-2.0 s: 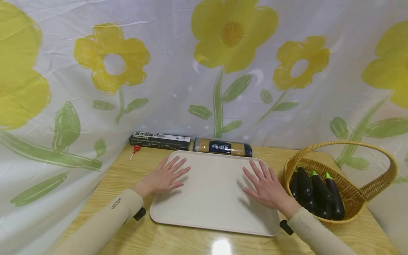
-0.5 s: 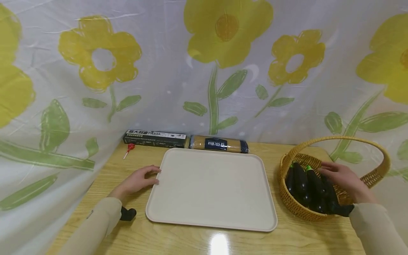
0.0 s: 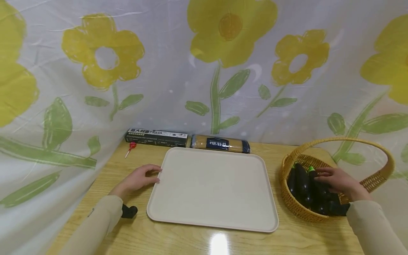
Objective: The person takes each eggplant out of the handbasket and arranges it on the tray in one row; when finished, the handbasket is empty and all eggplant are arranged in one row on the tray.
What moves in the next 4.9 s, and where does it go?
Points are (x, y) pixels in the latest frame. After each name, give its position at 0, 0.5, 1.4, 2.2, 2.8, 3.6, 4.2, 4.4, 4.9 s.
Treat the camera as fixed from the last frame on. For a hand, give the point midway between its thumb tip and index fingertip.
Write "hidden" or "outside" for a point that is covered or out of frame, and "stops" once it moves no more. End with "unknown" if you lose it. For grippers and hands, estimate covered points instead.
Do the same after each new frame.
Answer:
dark purple eggplant: (318, 187) (321, 187) (322, 201) (277, 207) (223, 184) (182, 172) (179, 171) stops
right hand: (309, 173) (309, 174) (310, 187) (266, 194) (213, 175) (176, 163) (171, 165) stops

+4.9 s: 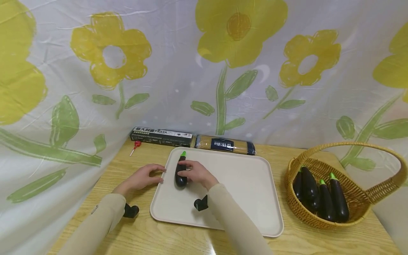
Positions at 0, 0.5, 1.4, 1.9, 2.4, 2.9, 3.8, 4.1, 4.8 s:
right hand: (174, 167) (173, 168) (174, 168) (176, 168) (177, 168) (177, 168) (215, 177) (246, 189) (313, 172)

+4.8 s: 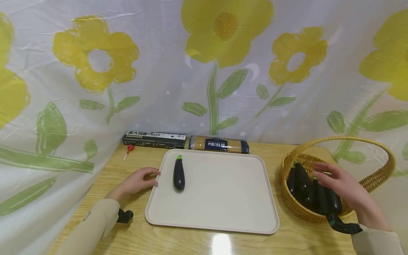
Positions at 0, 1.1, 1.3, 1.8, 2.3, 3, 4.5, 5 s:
dark purple eggplant: (303, 181) (303, 181) (303, 181) (303, 181) (303, 182) (303, 183) (306, 206) (269, 194)
right hand: (306, 167) (300, 160) (297, 162) (293, 166) (291, 169) (290, 171) (294, 193) (259, 185)

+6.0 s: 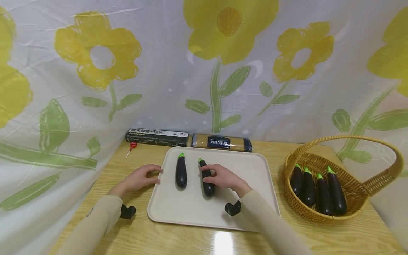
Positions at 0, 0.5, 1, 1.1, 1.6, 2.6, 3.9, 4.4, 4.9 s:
dark purple eggplant: (207, 178) (196, 172) (193, 172) stops
right hand: (198, 174) (188, 166) (186, 167) (186, 168) (186, 169) (213, 178) (326, 159) (329, 161) (326, 170)

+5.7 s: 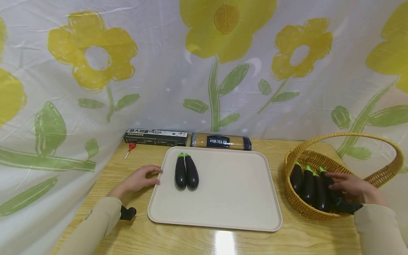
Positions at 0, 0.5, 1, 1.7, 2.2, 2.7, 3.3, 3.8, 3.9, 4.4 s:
dark purple eggplant: (331, 187) (329, 188) (334, 182) (330, 190) (315, 195) (279, 178) (247, 167) (230, 172) (227, 172) (210, 172)
right hand: (318, 180) (319, 182) (321, 174) (319, 182) (306, 186) (271, 172) (239, 163) (223, 169) (219, 170) (202, 169)

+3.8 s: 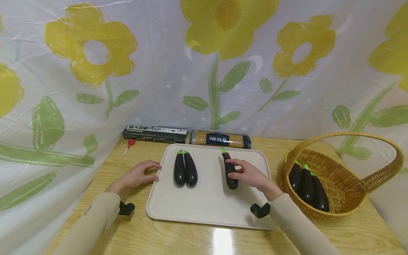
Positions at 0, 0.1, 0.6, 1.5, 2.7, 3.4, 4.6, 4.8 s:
dark purple eggplant: (229, 170) (226, 170) (209, 169) (201, 170) stops
right hand: (222, 167) (218, 168) (201, 167) (196, 166) (231, 176) (303, 166) (309, 175) (307, 177)

